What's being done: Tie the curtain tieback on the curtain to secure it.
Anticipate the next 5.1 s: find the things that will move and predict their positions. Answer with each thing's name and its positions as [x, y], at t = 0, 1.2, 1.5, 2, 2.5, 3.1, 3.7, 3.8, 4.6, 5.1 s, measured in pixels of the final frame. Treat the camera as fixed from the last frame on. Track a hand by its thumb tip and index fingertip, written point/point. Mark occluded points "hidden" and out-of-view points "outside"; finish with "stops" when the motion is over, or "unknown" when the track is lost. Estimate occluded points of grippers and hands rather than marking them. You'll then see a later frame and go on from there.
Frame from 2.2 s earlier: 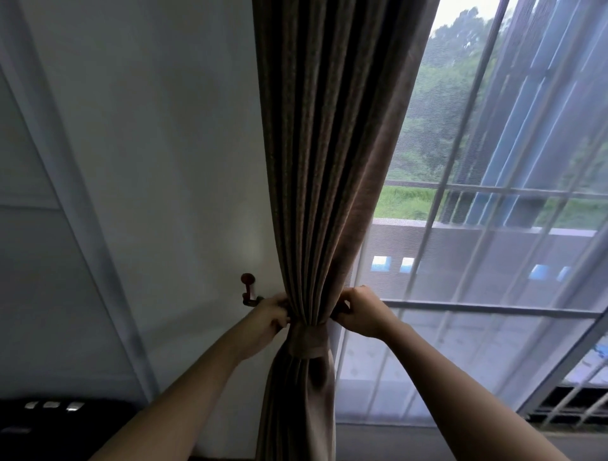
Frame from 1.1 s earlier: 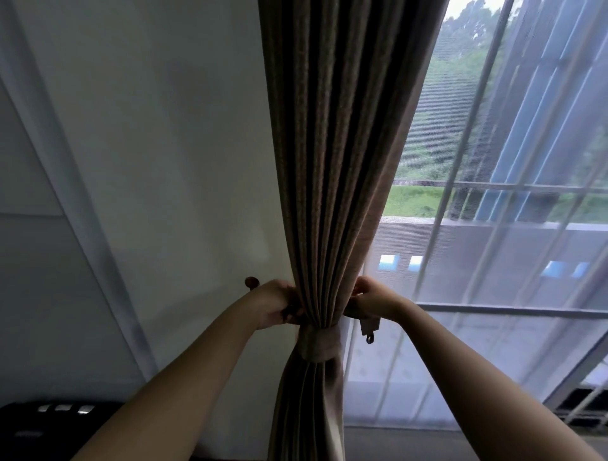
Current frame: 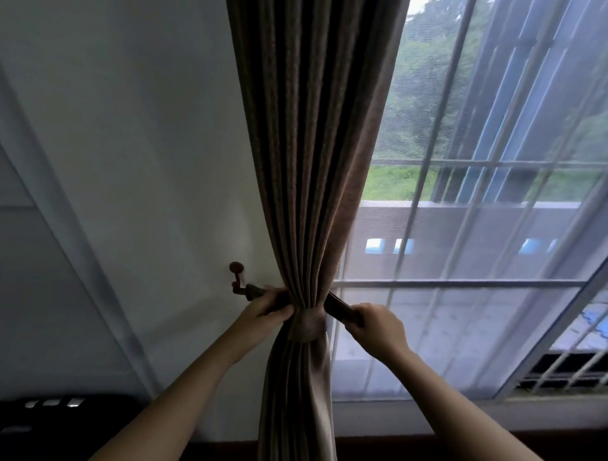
brown pleated curtain: [310, 214] [305, 219] [305, 223] [295, 217] [306, 210] [288, 214] [284, 212] [284, 215] stops
brown fabric curtain tieback: [307, 323] [302, 334] [302, 338] [275, 321] [254, 302] [234, 290] [229, 282] [228, 283] [244, 286] [242, 285]
left hand: [294, 307]/[303, 291] [301, 323]/[287, 337] [289, 337]/[287, 341] [258, 314]/[257, 316] [235, 302]/[238, 301] [230, 277]/[229, 278] [229, 284]/[232, 281] [230, 284]/[237, 282] [238, 297]/[236, 288] [237, 296]/[231, 285]
right hand: [349, 318]/[352, 323] [307, 398]/[323, 343] [316, 338]/[322, 297] [287, 312]/[311, 271] [279, 285]/[305, 267] [256, 280]/[295, 259] [251, 277]/[292, 254] [252, 277]/[291, 256] [264, 307]/[296, 268] [271, 313]/[291, 269]

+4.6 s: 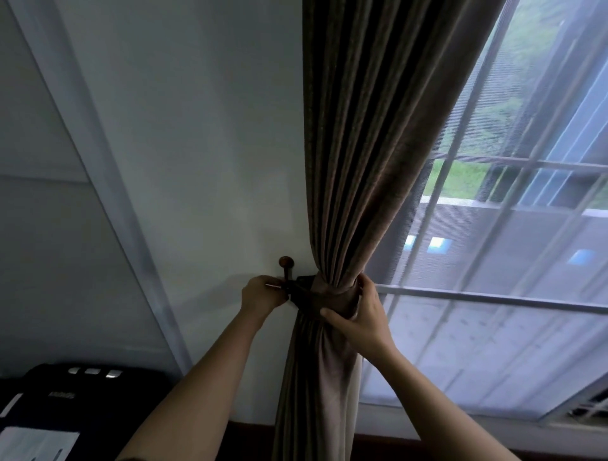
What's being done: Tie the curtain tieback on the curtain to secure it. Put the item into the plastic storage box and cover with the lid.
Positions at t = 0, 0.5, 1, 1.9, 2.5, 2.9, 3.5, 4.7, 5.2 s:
brown pleated curtain: [351, 211] [348, 212] [341, 232] [306, 236] [322, 236] [309, 236] [321, 233] [302, 418] [302, 418]
left hand: [286, 294]/[283, 283] [286, 292]/[280, 281] [291, 332]/[302, 310] [275, 345]/[292, 325] [300, 337]/[298, 333] [290, 340]/[287, 344] [282, 336]/[278, 341] [293, 412]/[285, 413] outside
right hand: [321, 312]/[355, 271] [330, 319]/[350, 271] [331, 352]/[335, 303] [309, 346]/[316, 300] [309, 344]/[329, 329] [312, 336]/[312, 324] [332, 329]/[333, 317] [346, 415]/[345, 400] outside

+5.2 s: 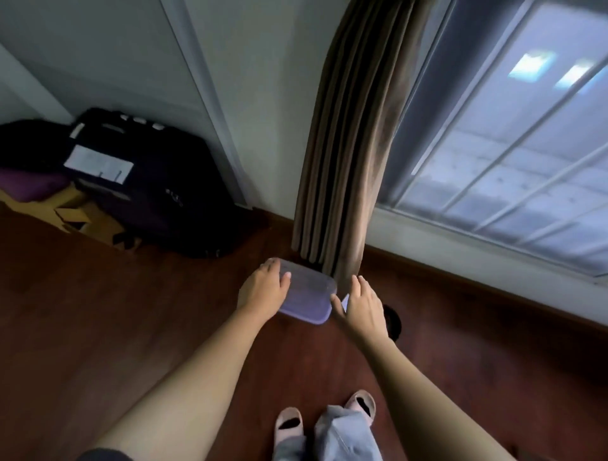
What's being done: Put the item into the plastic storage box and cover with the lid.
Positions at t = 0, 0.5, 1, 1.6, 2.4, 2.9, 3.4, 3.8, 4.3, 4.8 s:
purple plastic storage box: [304, 294] [304, 294] [296, 292] [290, 309] [387, 367] [372, 374] stops
purple plastic lid: [304, 289] [304, 289] [296, 289] [291, 307] [390, 364] [374, 371] [374, 373] [376, 374] [402, 368] [456, 385]
left hand: [286, 269]/[276, 254] [282, 301]/[271, 292] [263, 282]/[247, 276] [259, 285]/[257, 287] [364, 324]/[361, 327] [350, 335]/[351, 336] [354, 341]/[348, 333] [356, 341]/[347, 336] [363, 327]/[361, 321] [371, 363]/[369, 335]
right hand: [333, 292]/[357, 273] [320, 318]/[336, 309] [321, 305]/[332, 314] [324, 321]/[329, 325] [426, 392]/[425, 384] [408, 388]/[411, 387] [414, 381]/[419, 374] [415, 382]/[421, 375] [452, 393]/[453, 389] [468, 421]/[474, 428]

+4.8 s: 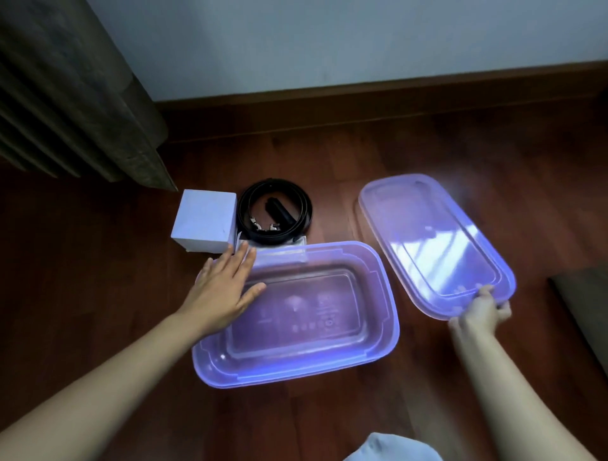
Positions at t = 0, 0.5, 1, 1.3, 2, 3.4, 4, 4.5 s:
purple plastic lid: [435, 244] [423, 252] stops
small white cardboard box: [204, 221] [204, 221] [204, 221] [202, 216] [276, 313] [251, 294] [253, 285] [253, 285]
left hand: [265, 287]/[252, 244] [265, 285]/[253, 244] [237, 233]/[204, 208] [226, 229]/[190, 204] [259, 291]/[266, 313] [243, 349]/[287, 285] [297, 237]/[279, 224] [285, 231]/[282, 230]
right hand: [484, 284]/[497, 290] [439, 266]/[467, 266] [373, 274]/[373, 245] [374, 276]/[374, 246] [374, 276]/[372, 249] [374, 276]/[371, 242] stops

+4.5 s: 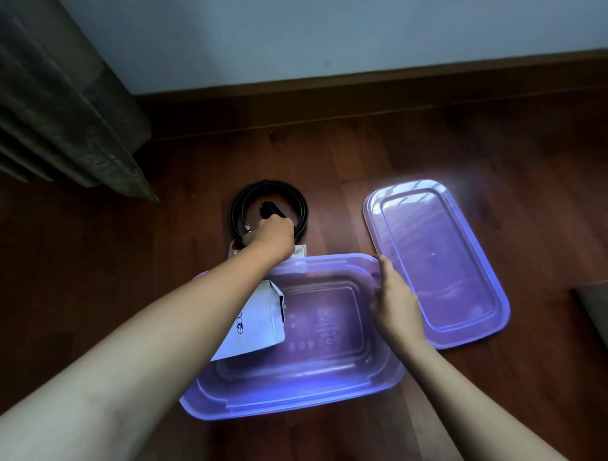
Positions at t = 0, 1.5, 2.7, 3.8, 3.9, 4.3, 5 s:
coiled black belt: [268, 216] [335, 317] [334, 323] stops
small black cylinder: [273, 212] [273, 212] [342, 325] [337, 322] stops
silver packet with watch strap: [280, 259] [280, 259] [280, 259] [267, 246] [274, 224] [348, 287] [320, 284]
left hand: [283, 240]/[279, 238] [376, 341]/[338, 342] [339, 311]/[337, 307] [252, 227]/[254, 228] [260, 215]/[260, 212] [328, 275]/[330, 280] [333, 293]/[332, 301]
right hand: [382, 293]/[377, 254] [381, 272]/[371, 247] [383, 270]/[371, 251] [382, 269]/[371, 252] [382, 269]/[371, 252] [379, 269]/[368, 253] [365, 282]/[367, 254]

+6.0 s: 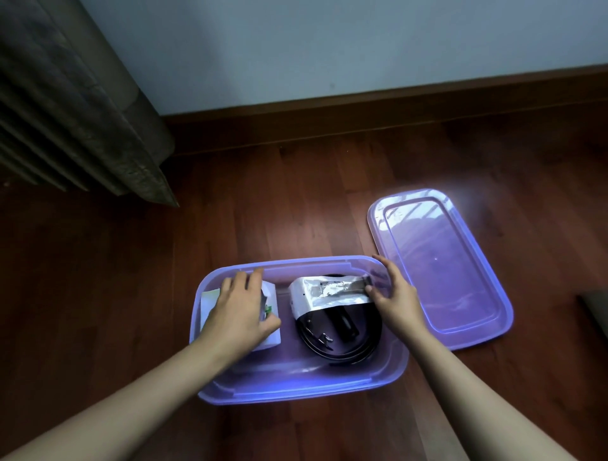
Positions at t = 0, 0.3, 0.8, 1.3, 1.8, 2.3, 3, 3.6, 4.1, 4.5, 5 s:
purple plastic lid: [440, 266] [440, 266] [440, 266] [438, 264] [443, 267] [402, 202] [297, 320] [300, 324] stops
small white cardboard box: [241, 317] [246, 318] [254, 312] stops
left hand: [277, 306]/[263, 263] [294, 349]/[272, 283] [243, 347]/[269, 316] [238, 361]/[275, 297] [241, 372]/[272, 304] [260, 250]/[251, 225] [225, 269]/[223, 256] [229, 272]/[226, 257] [224, 255]/[220, 283] [221, 252]/[221, 279] [208, 252]/[213, 286]
right hand: [367, 290]/[370, 259] [363, 290]/[371, 257] [363, 291]/[372, 258] [445, 303]/[470, 320] [476, 326]/[485, 352] [464, 258]/[483, 239] [389, 311]/[406, 287] [385, 275]/[396, 260] [369, 247]/[367, 272] [368, 247]/[367, 266] [368, 246]/[372, 270]

